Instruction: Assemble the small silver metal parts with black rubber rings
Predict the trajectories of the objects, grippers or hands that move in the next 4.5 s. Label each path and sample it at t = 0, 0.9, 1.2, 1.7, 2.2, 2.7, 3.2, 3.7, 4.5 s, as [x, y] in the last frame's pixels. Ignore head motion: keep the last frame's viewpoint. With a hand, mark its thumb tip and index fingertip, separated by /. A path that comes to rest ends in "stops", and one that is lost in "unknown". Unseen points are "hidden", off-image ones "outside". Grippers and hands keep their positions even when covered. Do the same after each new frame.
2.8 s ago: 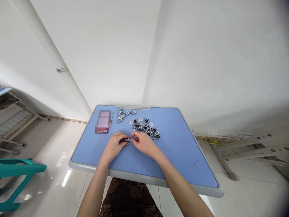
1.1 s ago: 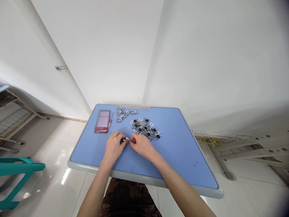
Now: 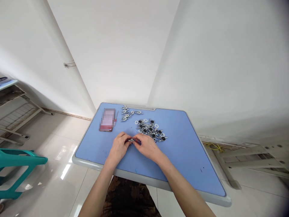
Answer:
silver metal part with black center: [131, 139] [137, 150] [138, 151] [137, 151] [136, 147] [135, 147] [135, 147] [134, 149] [136, 151]
left hand: [130, 140]/[133, 140] [137, 150]/[139, 149] [137, 151]/[140, 150] [137, 151]/[140, 150] [136, 149]/[137, 147] [135, 148]/[136, 147] [136, 148]/[137, 145] [135, 148]/[136, 148] [134, 150]/[136, 151]
right hand: [135, 141]/[133, 141] [147, 150]/[145, 152] [146, 150]/[145, 153] [144, 150]/[143, 154] [141, 146]/[141, 148] [142, 148]/[141, 149] [142, 148]/[141, 149] [143, 147]/[142, 151] [142, 150]/[141, 154]

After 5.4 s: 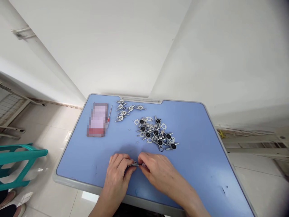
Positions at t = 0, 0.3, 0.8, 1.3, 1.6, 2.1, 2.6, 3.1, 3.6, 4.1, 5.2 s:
left hand: [132, 164]/[134, 164] [132, 164]/[134, 163] [129, 164]/[135, 162] [128, 164]/[134, 160] [128, 165]/[133, 161] [128, 167]/[132, 158] stops
right hand: [143, 163]/[142, 166] [145, 165]/[144, 170] [142, 171]/[138, 174] [141, 167]/[138, 169] [141, 169]/[138, 173] [141, 169]/[139, 172] [140, 169]/[138, 170] [140, 168]/[136, 163] [141, 168]/[137, 166] [140, 168]/[138, 166] [140, 168]/[138, 169]

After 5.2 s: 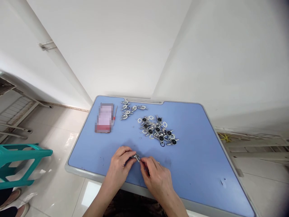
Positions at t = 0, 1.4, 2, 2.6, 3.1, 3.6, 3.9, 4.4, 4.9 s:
silver metal part with black center: [136, 157] [135, 158] [135, 157] [134, 157] [133, 161] stops
left hand: [134, 157]/[138, 152] [132, 161]/[137, 150] [134, 158]/[138, 155] [133, 158]/[135, 156] [131, 164]/[135, 159] [126, 161]/[132, 155] [128, 160]/[133, 158] [129, 159]/[133, 162] [130, 160]/[135, 159]
right hand: [144, 161]/[141, 162] [142, 162]/[139, 157] [143, 161]/[141, 162] [141, 162]/[140, 163] [141, 165]/[139, 165] [140, 168]/[139, 161] [136, 167]/[139, 167] [139, 165]/[138, 169] [141, 163]/[140, 169]

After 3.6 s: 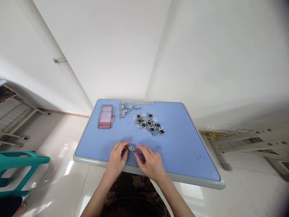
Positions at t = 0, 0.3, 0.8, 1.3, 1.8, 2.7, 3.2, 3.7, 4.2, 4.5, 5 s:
left hand: [126, 149]/[130, 143] [127, 148]/[131, 147] [128, 148]/[132, 150] [129, 148]/[133, 148] [130, 148]/[134, 147] [135, 150]/[135, 146] [133, 149]/[134, 145] [134, 149]/[134, 146] [133, 150]/[137, 149] [131, 152]/[134, 146] [131, 150]/[133, 146]
right hand: [137, 153]/[136, 148] [134, 152]/[136, 153] [136, 150]/[136, 155] [138, 148]/[137, 154] [137, 146]/[138, 151] [140, 148]/[136, 147] [140, 147]/[135, 142] [140, 149]/[135, 144] [139, 152]/[136, 147] [140, 152]/[136, 154] [146, 153]/[143, 154]

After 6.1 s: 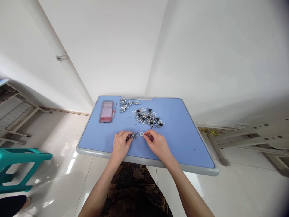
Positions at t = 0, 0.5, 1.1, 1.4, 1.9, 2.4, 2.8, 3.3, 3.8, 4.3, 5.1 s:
thin metal pick tool: hidden [155, 141] [141, 123] [139, 125] [137, 127] [137, 126] [137, 127] [136, 126] [136, 126] [135, 126] hidden
left hand: [131, 138]/[133, 134] [130, 138]/[133, 134] [128, 133]/[134, 127] [130, 132]/[134, 130] [129, 131]/[134, 130] [129, 130]/[134, 131] [129, 130]/[134, 131] [129, 130]/[134, 130] [128, 131]/[134, 130] [133, 134]/[134, 129] [133, 134]/[134, 128]
right hand: [145, 135]/[144, 136] [163, 126]/[155, 133] [144, 112]/[145, 114] [140, 118]/[140, 120] [138, 122]/[138, 125] [138, 121]/[138, 124] [138, 121]/[138, 124] [138, 121]/[138, 123] [138, 121]/[138, 124] [137, 122]/[136, 125] [143, 135]/[141, 134]

